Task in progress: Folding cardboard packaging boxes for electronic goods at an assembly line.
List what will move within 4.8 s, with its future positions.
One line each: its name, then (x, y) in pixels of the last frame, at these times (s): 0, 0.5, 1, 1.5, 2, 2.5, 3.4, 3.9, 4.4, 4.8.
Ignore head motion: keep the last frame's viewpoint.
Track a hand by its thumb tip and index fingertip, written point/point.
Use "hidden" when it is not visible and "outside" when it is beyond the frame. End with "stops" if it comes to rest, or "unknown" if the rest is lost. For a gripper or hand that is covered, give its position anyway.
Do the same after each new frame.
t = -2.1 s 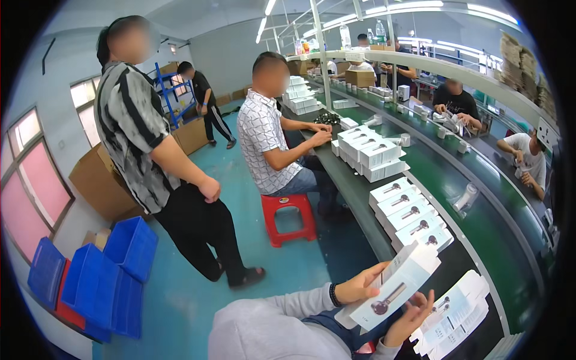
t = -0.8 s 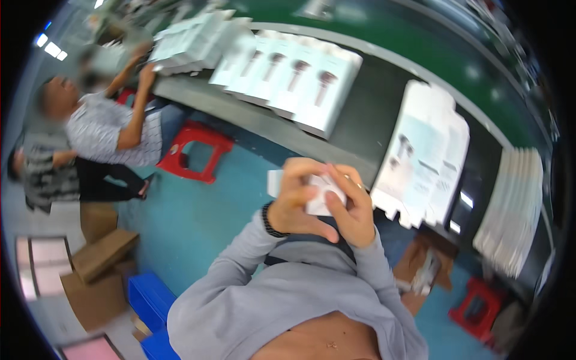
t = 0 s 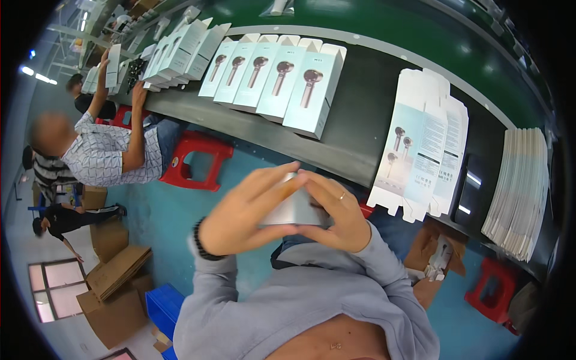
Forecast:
pale blue hair-dryer box: (293, 205) (173, 72) (202, 68) (204, 56) stops
pale blue hair-dryer box: (409, 151) (409, 151) (409, 151) (409, 151) (409, 151) (413, 149) (328, 204) (356, 197) (387, 196) (374, 201)
pale blue hair-dryer box: (309, 90) (309, 90) (306, 90) (298, 78) (300, 68) stops
pale blue hair-dryer box: (279, 79) (279, 79) (279, 79) (274, 70) (274, 62) stops
pale blue hair-dryer box: (255, 73) (255, 73) (255, 73) (251, 62) stops
pale blue hair-dryer box: (233, 72) (233, 72) (233, 72) (231, 60) stops
pale blue hair-dryer box: (216, 69) (216, 69) (216, 69) (214, 56) stops
left hand: (291, 236)/(293, 174) (179, 104)/(154, 93) (199, 92)/(193, 86) (200, 77)/(195, 73) (227, 81)/(208, 68) (256, 88)/(230, 66) (327, 223)/(340, 200) (327, 226)/(345, 168) (353, 262)/(361, 181) (360, 233)/(381, 193)
right hand: (300, 230)/(305, 177) (379, 198)/(392, 164) (307, 143)/(320, 110) (292, 124)/(304, 92) (307, 146)/(320, 110) (389, 214)/(388, 192) (405, 209)/(403, 195) (366, 207)/(374, 176) (356, 229)/(381, 176) (351, 233)/(380, 181)

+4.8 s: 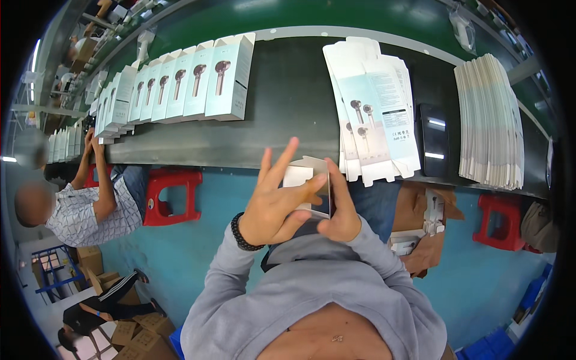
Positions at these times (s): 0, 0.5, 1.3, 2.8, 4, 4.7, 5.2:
pale blue hair-dryer box: (306, 187) (304, 190) (285, 195) (120, 97) stops
pale blue hair-dryer box: (374, 115) (374, 115) (374, 115) (327, 179) (293, 181) (284, 194) (283, 205)
pale blue hair-dryer box: hidden hidden hidden (343, 131) (328, 154) stops
left hand: (313, 221)/(321, 174) (318, 208)/(301, 201) (323, 248)/(282, 208) (292, 207)/(312, 186) (276, 207)/(262, 174) (283, 256)/(239, 191) (292, 211)/(269, 194)
right hand: (310, 222)/(324, 161) (322, 199)/(319, 174) (300, 201)/(304, 156) (391, 214)/(378, 198) (308, 198)/(307, 191) (293, 227)/(304, 160) (300, 222)/(308, 185)

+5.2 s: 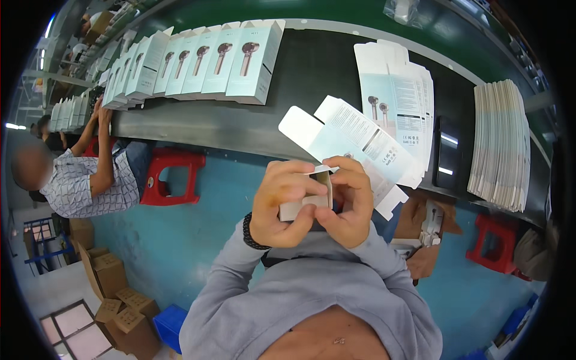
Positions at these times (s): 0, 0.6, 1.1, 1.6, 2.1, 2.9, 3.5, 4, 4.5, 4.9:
pale blue hair-dryer box: (306, 196) (304, 195) (276, 204) (148, 68) (153, 58) stops
pale blue hair-dryer box: (356, 148) (356, 148) (356, 148) (355, 146) (336, 136) (313, 203) (346, 172) (320, 185) (350, 181) (343, 196)
left hand: (312, 204)/(298, 182) (333, 254)/(279, 222) (288, 239)/(290, 180) (129, 101)/(113, 104) (253, 141)/(210, 92) (309, 242)/(363, 224) (334, 191)/(314, 138) (301, 242)/(318, 160) (333, 260)/(341, 197) (337, 212)/(334, 189)
right hand: (320, 216)/(331, 179) (311, 197)/(316, 181) (291, 232)/(294, 163) (371, 223)/(366, 185) (397, 207)/(396, 186) (389, 213)/(375, 182) (345, 186)/(347, 167) (333, 206)/(361, 137) (319, 227)/(361, 152) (347, 225)/(359, 171)

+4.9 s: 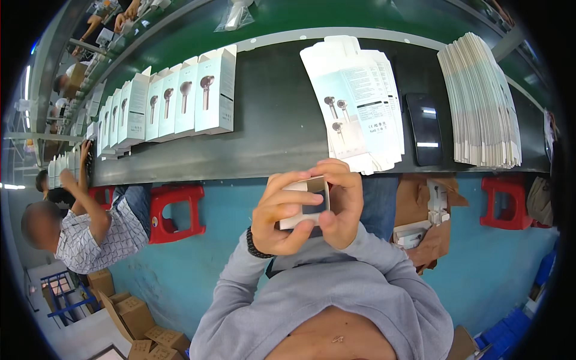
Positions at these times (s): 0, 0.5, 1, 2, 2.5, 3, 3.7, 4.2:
pale blue hair-dryer box: (304, 203) (293, 204) (261, 210) (139, 98) hidden hidden hidden hidden
pale blue hair-dryer box: (353, 110) (353, 110) (353, 110) (348, 108) (288, 183) (320, 187) (309, 167) (317, 199)
left hand: (310, 219)/(293, 200) (325, 249)/(283, 231) (275, 242)/(261, 188) (179, 130)/(138, 125) (299, 221)/(311, 184) (311, 221)/(273, 165) (321, 211)/(261, 155) (317, 227)/(311, 193)
right hand: (320, 229)/(323, 175) (298, 207)/(306, 189) (284, 237)/(279, 171) (380, 179)/(374, 167) (368, 189)/(369, 179) (330, 199)/(331, 176) (326, 241)/(370, 136) (313, 239)/(320, 177)

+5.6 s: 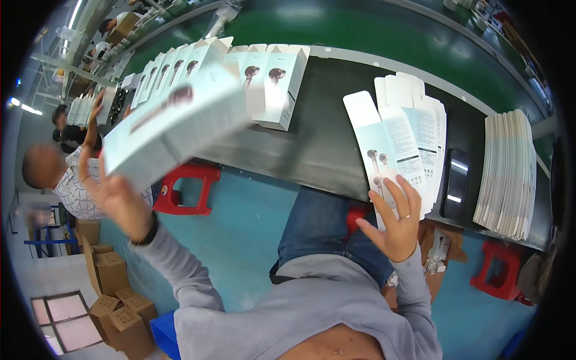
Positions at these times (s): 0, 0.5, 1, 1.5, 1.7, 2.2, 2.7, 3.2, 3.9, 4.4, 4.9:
pale blue hair-dryer box: (176, 121) (217, 70) stops
pale blue hair-dryer box: (389, 157) (388, 158) (322, 193) (343, 212) (353, 214) (370, 208) (368, 228) (363, 222) (355, 216) (311, 210) (239, 72)
left hand: (124, 167)/(95, 147) (217, 104)/(192, 102) (328, 228)/(359, 229) (345, 231)/(333, 188) (310, 274)/(341, 224) (357, 254)/(353, 195) (360, 236)/(346, 207) (360, 232)/(369, 225) (361, 270)/(367, 228) (284, 251)/(283, 189) (238, 109)/(204, 98)
right hand: (361, 231)/(378, 195) (395, 231)/(396, 205) (391, 219)/(386, 205) (344, 238)/(348, 211) (359, 238)/(352, 219) (349, 249)/(388, 187) (376, 246)/(386, 212) (376, 247)/(381, 218) (352, 222)/(359, 197) (341, 246)/(362, 186) (396, 232)/(406, 201)

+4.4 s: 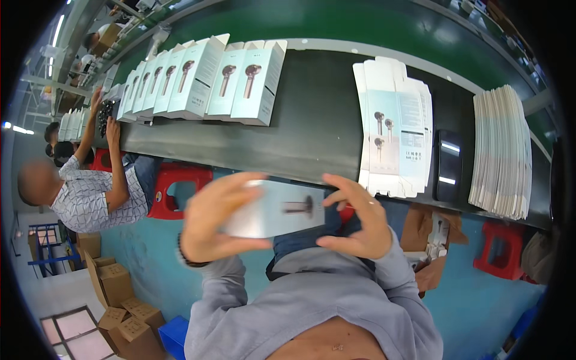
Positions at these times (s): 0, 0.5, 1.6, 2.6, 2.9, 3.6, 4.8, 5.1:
pale blue hair-dryer box: (275, 209) (203, 78) (209, 74) stops
pale blue hair-dryer box: (393, 130) (391, 128) (370, 224) (330, 191) (333, 169) (325, 214) (323, 213) (319, 213)
left hand: (263, 251)/(250, 190) (208, 114)/(174, 109) (331, 239)/(370, 227) (260, 254)/(304, 209) (335, 236)/(304, 161) (325, 234)/(290, 195) (343, 255)/(335, 214) (334, 261)/(314, 207)
right hand: (323, 240)/(336, 177) (384, 218)/(390, 186) (394, 241)/(396, 235) (335, 230)/(331, 210) (359, 226)/(374, 166) (323, 246)/(337, 191) (327, 213)/(328, 191) (319, 229)/(323, 184)

